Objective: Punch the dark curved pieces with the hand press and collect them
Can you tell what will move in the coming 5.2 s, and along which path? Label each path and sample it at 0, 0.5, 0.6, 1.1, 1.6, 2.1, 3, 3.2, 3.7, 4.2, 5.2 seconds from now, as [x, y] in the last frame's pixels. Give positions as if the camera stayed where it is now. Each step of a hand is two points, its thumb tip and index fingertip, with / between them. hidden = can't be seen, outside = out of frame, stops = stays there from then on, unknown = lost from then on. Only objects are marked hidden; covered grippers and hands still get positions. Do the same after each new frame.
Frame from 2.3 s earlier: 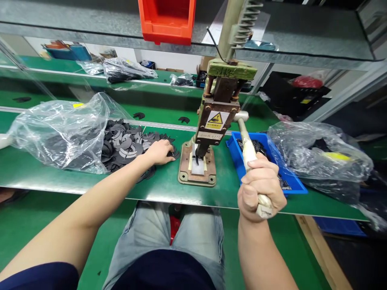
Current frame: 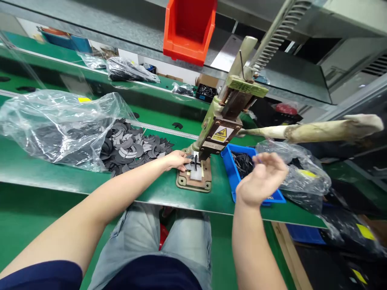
dark curved piece: [188, 164] [183, 170] [183, 174] [185, 186] [180, 192] [187, 194] [192, 193] [191, 195] [191, 195] [192, 197] hidden
dark curved piece: [196, 163] [194, 175] [195, 179] [196, 192] [186, 189] [186, 200] [190, 201] [189, 202] [191, 200] [192, 199] hidden
left hand: [195, 161]/[187, 161] [191, 172]/[180, 172] [191, 176]/[179, 176] [196, 190]/[183, 187] [187, 181]/[181, 177] [191, 191]/[174, 192] [195, 193]/[178, 198] [194, 193]/[180, 198] [197, 195]/[191, 190] [191, 191]/[184, 197] [175, 189]/[168, 195]
right hand: [260, 164]/[272, 155] [192, 182]/[195, 176] [190, 184]/[192, 176] [188, 190]/[189, 189] [189, 194]/[188, 189] [190, 199]/[189, 194] [193, 200]/[193, 196] [192, 202]/[191, 199] [197, 203]/[196, 198] [202, 198]/[199, 195] [252, 140]/[255, 138]

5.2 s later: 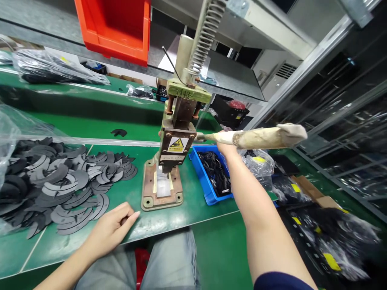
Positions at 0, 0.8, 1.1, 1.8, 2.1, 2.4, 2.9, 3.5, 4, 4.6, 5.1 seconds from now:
hand press lever with taped handle: [250, 139] [250, 139] [250, 139] [250, 139] [250, 139] [249, 142] [231, 176] [205, 175] stops
thin black strip: hidden [222, 180] [219, 194] [165, 253] [156, 215] [157, 183] [162, 182] [157, 181] stops
dark curved piece: hidden hidden hidden hidden hidden hidden hidden hidden hidden [124, 171] [132, 172]
left hand: [138, 215]/[130, 225] [137, 216]/[128, 224] [140, 215]/[135, 221] [161, 237]/[166, 226] [151, 205]/[153, 202] [151, 176]/[154, 174] [154, 178]/[161, 177] [116, 171]/[118, 162] [110, 179]/[112, 169] [120, 175]/[125, 169] [139, 173]/[133, 177]
right hand: [213, 137]/[216, 135] [216, 177]/[217, 174] [214, 189]/[211, 177] [171, 230]/[171, 211] [193, 201]/[188, 201] [300, 157]/[259, 122] [239, 180]/[238, 193] [203, 204]/[209, 200] [205, 202]/[205, 205] [204, 205]/[207, 205] [205, 206]/[208, 206]

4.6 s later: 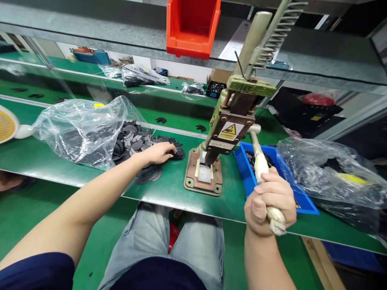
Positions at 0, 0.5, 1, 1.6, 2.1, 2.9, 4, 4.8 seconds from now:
dark curved piece: [177, 152] [182, 155] [200, 162] [201, 165] [205, 166] stops
dark curved piece: hidden hidden hidden hidden [175, 150] [183, 154] [198, 159] [198, 161]
left hand: [172, 157]/[176, 153] [186, 159]/[180, 160] [206, 163]/[199, 163] [208, 166]/[205, 164] [176, 155]/[175, 149] [181, 154]/[179, 152] [201, 162]/[195, 161] [203, 163]/[193, 161]

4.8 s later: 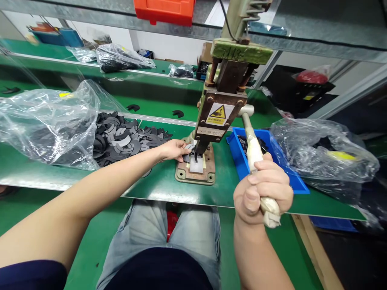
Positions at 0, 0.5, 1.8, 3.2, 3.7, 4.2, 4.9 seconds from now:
hand press lever with taped handle: [255, 152] [300, 151] [366, 90] stops
dark curved piece: [196, 155] [196, 155] [191, 182] [252, 127] hidden hidden hidden
dark curved piece: [189, 151] [188, 152] [176, 182] [256, 125] hidden hidden hidden
thin black strip: hidden hidden hidden hidden hidden [252, 162] [275, 162]
left hand: [194, 152]/[183, 151] [195, 152]/[186, 152] [186, 185]/[174, 184] [183, 195]/[175, 199] [182, 196]/[176, 200] [183, 198]/[177, 201] [182, 196]/[176, 198]
right hand: [252, 189]/[253, 192] [301, 153]/[309, 148] [186, 192]/[185, 187] [256, 122]/[256, 123] [257, 147]/[261, 144] [250, 173]/[252, 169] [265, 165]/[268, 161]

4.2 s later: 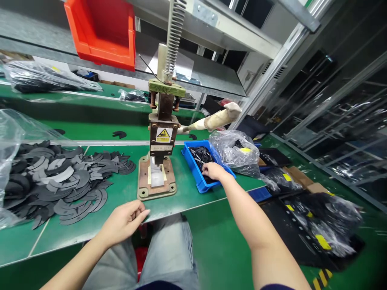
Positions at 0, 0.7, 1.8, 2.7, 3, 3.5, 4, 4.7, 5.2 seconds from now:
hand press lever with taped handle: [212, 122] [212, 122] [212, 122] [212, 122] [212, 122] [212, 120] [197, 151] [188, 156] [188, 155]
thin black strip: [200, 164] [213, 161] [211, 168] [154, 209] [151, 208] [144, 172] [152, 169] stops
dark curved piece: hidden hidden hidden hidden hidden hidden hidden [107, 162] [117, 163]
left hand: [147, 212]/[141, 218] [145, 210]/[140, 215] [146, 209]/[139, 215] [158, 212]/[159, 204] [157, 205]/[152, 210] [148, 171]/[146, 172] [151, 168]/[155, 170] [105, 168]/[106, 160] [114, 167]/[110, 166]
right hand: [200, 173]/[202, 169] [208, 164]/[209, 161] [210, 168]/[210, 166] [168, 207]/[170, 194] [164, 208]/[159, 199] [219, 137]/[219, 116] [198, 157]/[203, 168] [190, 179]/[191, 185] [190, 180]/[191, 185]

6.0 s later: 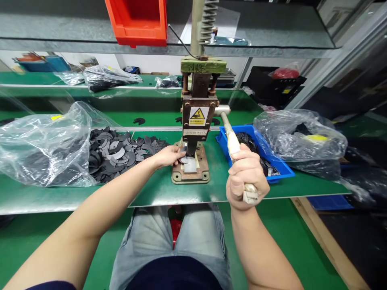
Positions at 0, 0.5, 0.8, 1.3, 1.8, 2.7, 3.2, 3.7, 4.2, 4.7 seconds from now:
hand press lever with taped handle: [234, 146] [234, 144] [231, 145] [231, 144] [230, 145] [230, 145] [230, 144] [231, 145] [283, 81] [283, 81]
dark curved piece: [183, 155] [185, 156] [183, 159] [185, 157] [185, 157] [185, 157] [185, 157] [185, 157] [181, 156] [183, 185]
dark curved piece: hidden hidden hidden [135, 175] [152, 172] [180, 152] [180, 151] [181, 154] [174, 160] [173, 179]
left hand: [188, 154]/[180, 157] [192, 155]/[185, 157] [192, 155]/[186, 157] [141, 177]/[134, 173] [154, 175]/[150, 179] [183, 153]/[179, 155] [185, 153]/[175, 155] [186, 154]/[180, 157] [179, 154]/[171, 159] [179, 181]/[169, 186]
right hand: [235, 177]/[234, 182] [236, 175]/[234, 182] [233, 175]/[233, 182] [232, 175]/[234, 179] [231, 175]/[234, 179] [232, 174]/[235, 180] [233, 173]/[237, 181] [232, 172]/[236, 180] [242, 123]/[258, 104] [176, 183]/[180, 181]

